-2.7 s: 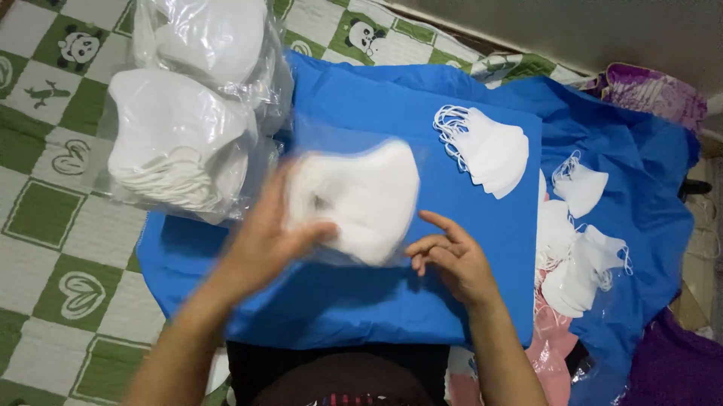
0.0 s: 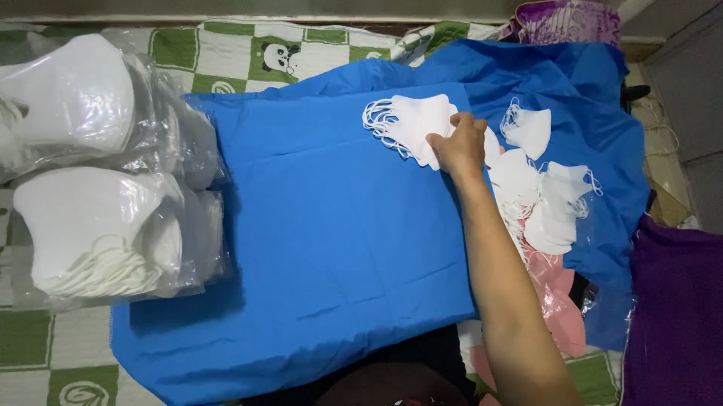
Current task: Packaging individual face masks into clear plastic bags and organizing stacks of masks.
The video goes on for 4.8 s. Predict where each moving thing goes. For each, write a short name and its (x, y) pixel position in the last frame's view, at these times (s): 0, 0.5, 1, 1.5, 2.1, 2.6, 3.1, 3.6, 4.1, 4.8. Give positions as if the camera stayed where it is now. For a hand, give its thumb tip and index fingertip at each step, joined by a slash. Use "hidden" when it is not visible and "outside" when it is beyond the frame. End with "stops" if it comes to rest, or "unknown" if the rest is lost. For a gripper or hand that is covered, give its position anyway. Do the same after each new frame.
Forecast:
white face mask: (427, 124) (425, 122) (439, 116) (343, 196) (341, 205) (341, 205) (341, 205) hidden hidden hidden
white face mask: hidden hidden hidden (425, 128) (425, 128) (425, 118) (375, 171) (331, 198) stops
right hand: (429, 138)/(456, 122) (442, 134)/(450, 129) (464, 131)/(477, 124) (375, 193)/(373, 183) (438, 140)/(448, 131) (439, 137)/(448, 136) (414, 182)/(418, 169) (364, 202)/(357, 177) (361, 208)/(357, 187) (428, 139)/(450, 135)

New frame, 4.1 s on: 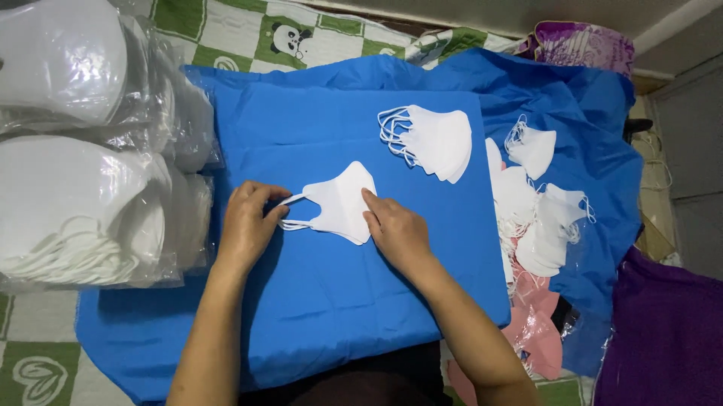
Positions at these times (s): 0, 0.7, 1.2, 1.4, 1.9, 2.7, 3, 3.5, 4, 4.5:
white face mask: (442, 139) (438, 137) (438, 139) (378, 183) (336, 201) (341, 205) stops
white face mask: hidden hidden hidden (441, 141) (441, 141) (441, 141) (441, 141) (441, 141) (454, 137) (464, 133)
left hand: (285, 213)/(288, 197) (293, 202)/(285, 192) (303, 201)/(274, 166) (333, 214)/(292, 147) (282, 202)/(282, 188) (281, 206)/(285, 194) (294, 205)/(283, 190) (289, 193)/(281, 187) stops
right hand: (366, 212)/(364, 190) (440, 150)/(462, 148) (448, 161)/(492, 126) (410, 190)/(449, 143) (363, 207)/(356, 185) (371, 206)/(372, 185) (462, 160)/(474, 150) (449, 163)/(482, 145) (468, 164)/(486, 149) (484, 150)/(490, 154)

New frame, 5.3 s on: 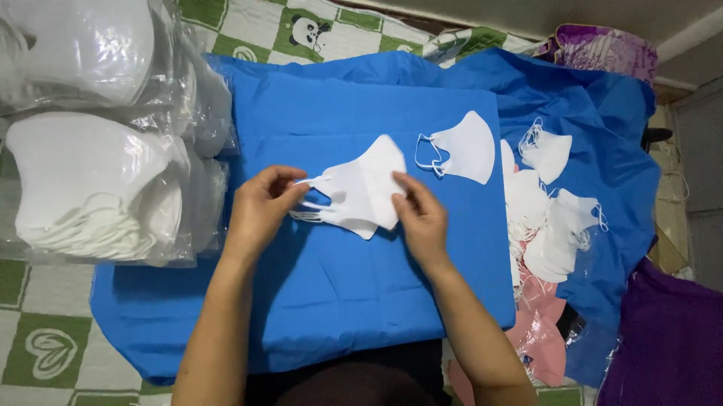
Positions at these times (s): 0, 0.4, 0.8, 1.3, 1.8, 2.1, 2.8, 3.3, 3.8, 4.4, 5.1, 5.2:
white face mask: (367, 183) (353, 197) (355, 199) (355, 199) (355, 199) (355, 199) hidden hidden hidden hidden hidden hidden
white face mask: (465, 148) (465, 148) (465, 148) (465, 147) (480, 148) (464, 148) (357, 200) (349, 198) (353, 192) stops
left hand: (310, 192)/(306, 177) (301, 198)/(296, 188) (297, 196)/(293, 189) (306, 190)/(292, 177) (302, 190)/(291, 179) (327, 196)/(308, 159) (308, 199)/(305, 181) (297, 196)/(301, 184) (306, 196)/(297, 180) (296, 198)/(286, 181) (303, 193)/(291, 178) (303, 193)/(292, 177)
right hand: (395, 197)/(399, 174) (374, 209)/(373, 187) (372, 210)/(374, 189) (484, 165)/(505, 160) (506, 165)/(510, 163) (485, 172)/(505, 158) (389, 203)/(382, 182) (372, 196)/(369, 179) (460, 189)/(460, 174) (491, 236)/(503, 215) (506, 232)/(505, 233) (514, 234)/(506, 230)

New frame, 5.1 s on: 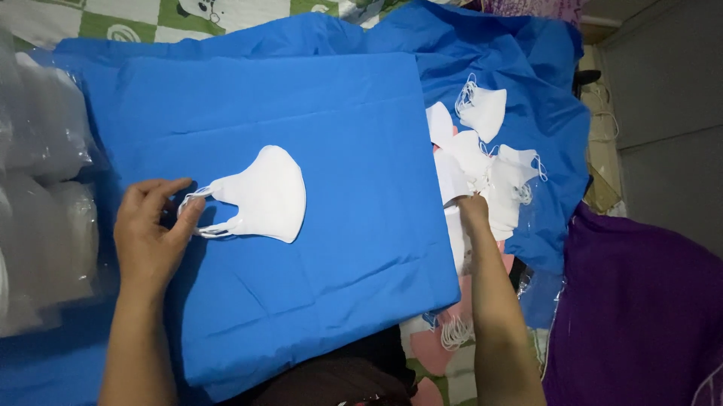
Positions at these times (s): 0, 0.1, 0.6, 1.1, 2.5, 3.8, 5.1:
bunch of white face masks: (454, 180) (456, 178) (483, 172) (452, 156) (375, 122) stops
white face mask: hidden hidden hidden hidden (294, 222) (255, 206) (253, 203)
left hand: (203, 203)/(187, 186) (204, 203)/(188, 184) (205, 203)/(192, 184) (209, 203)/(196, 183) (300, 280)/(280, 247) (209, 204)/(212, 189) (214, 193)/(202, 179)
right hand: (455, 201)/(454, 201) (461, 202)/(455, 199) (498, 188)/(495, 183) (497, 163)/(493, 143) (358, 205)/(361, 198) (302, 192)/(292, 171) (413, 191)/(434, 167)

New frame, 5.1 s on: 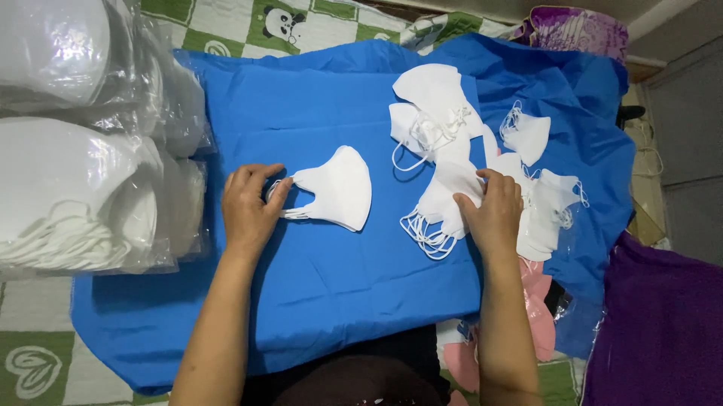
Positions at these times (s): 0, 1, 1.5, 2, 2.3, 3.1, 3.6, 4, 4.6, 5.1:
white face mask: (452, 196) (408, 223) (338, 188) (338, 189) (338, 189) (338, 189) (338, 189) (338, 189) (338, 189) hidden
white face mask: hidden hidden (453, 199) (453, 199) (453, 199) (453, 199) (453, 199) (455, 208) (393, 233) (323, 195)
left hand: (290, 181)/(281, 169) (360, 235)/(357, 208) (283, 188)/(278, 177) (280, 191)/(282, 180) (288, 190)/(281, 171) (290, 188)/(279, 172) (289, 189)/(279, 173) (290, 191)/(279, 172) (339, 247)/(345, 233) (283, 185)/(282, 170)
right hand: (458, 195)/(479, 175) (436, 216)/(454, 207) (365, 188)/(361, 165) (359, 189)/(361, 167) (433, 190)/(436, 173) (462, 198)/(481, 178) (461, 203)/(476, 189) (481, 213)/(494, 186) (435, 234)/(434, 218) (364, 195)/(357, 174)

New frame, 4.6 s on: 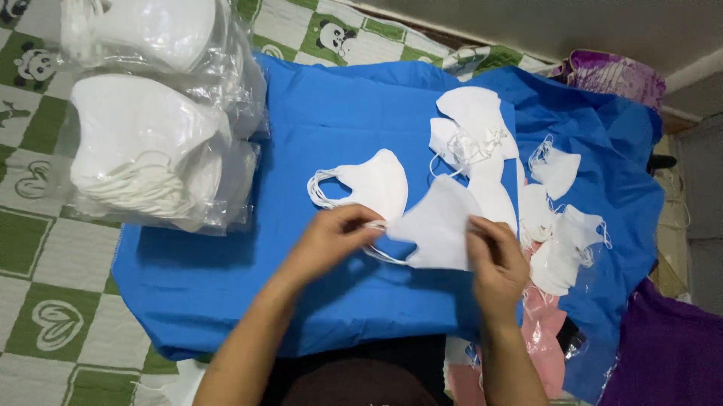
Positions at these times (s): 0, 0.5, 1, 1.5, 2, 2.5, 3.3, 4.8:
white face mask: (438, 226) (375, 184) (377, 178) (377, 178) (377, 178) (377, 178) (377, 178) hidden
white face mask: hidden (483, 209) (483, 209) (483, 209) (483, 209) (479, 216) (400, 211) (373, 189)
left hand: (376, 238)/(382, 226) (325, 176)/(327, 162) (325, 179)/(325, 169) (336, 175)/(322, 159) (331, 176)/(320, 161) (333, 178)/(321, 163) (344, 199)/(346, 184) (331, 183)/(322, 164)
right hand: (468, 238)/(469, 222) (402, 194)/(398, 174) (394, 198)/(396, 179) (491, 214)/(515, 195) (491, 216)/(508, 197) (498, 219)/(506, 217) (430, 220)/(428, 197) (482, 212)/(506, 203)

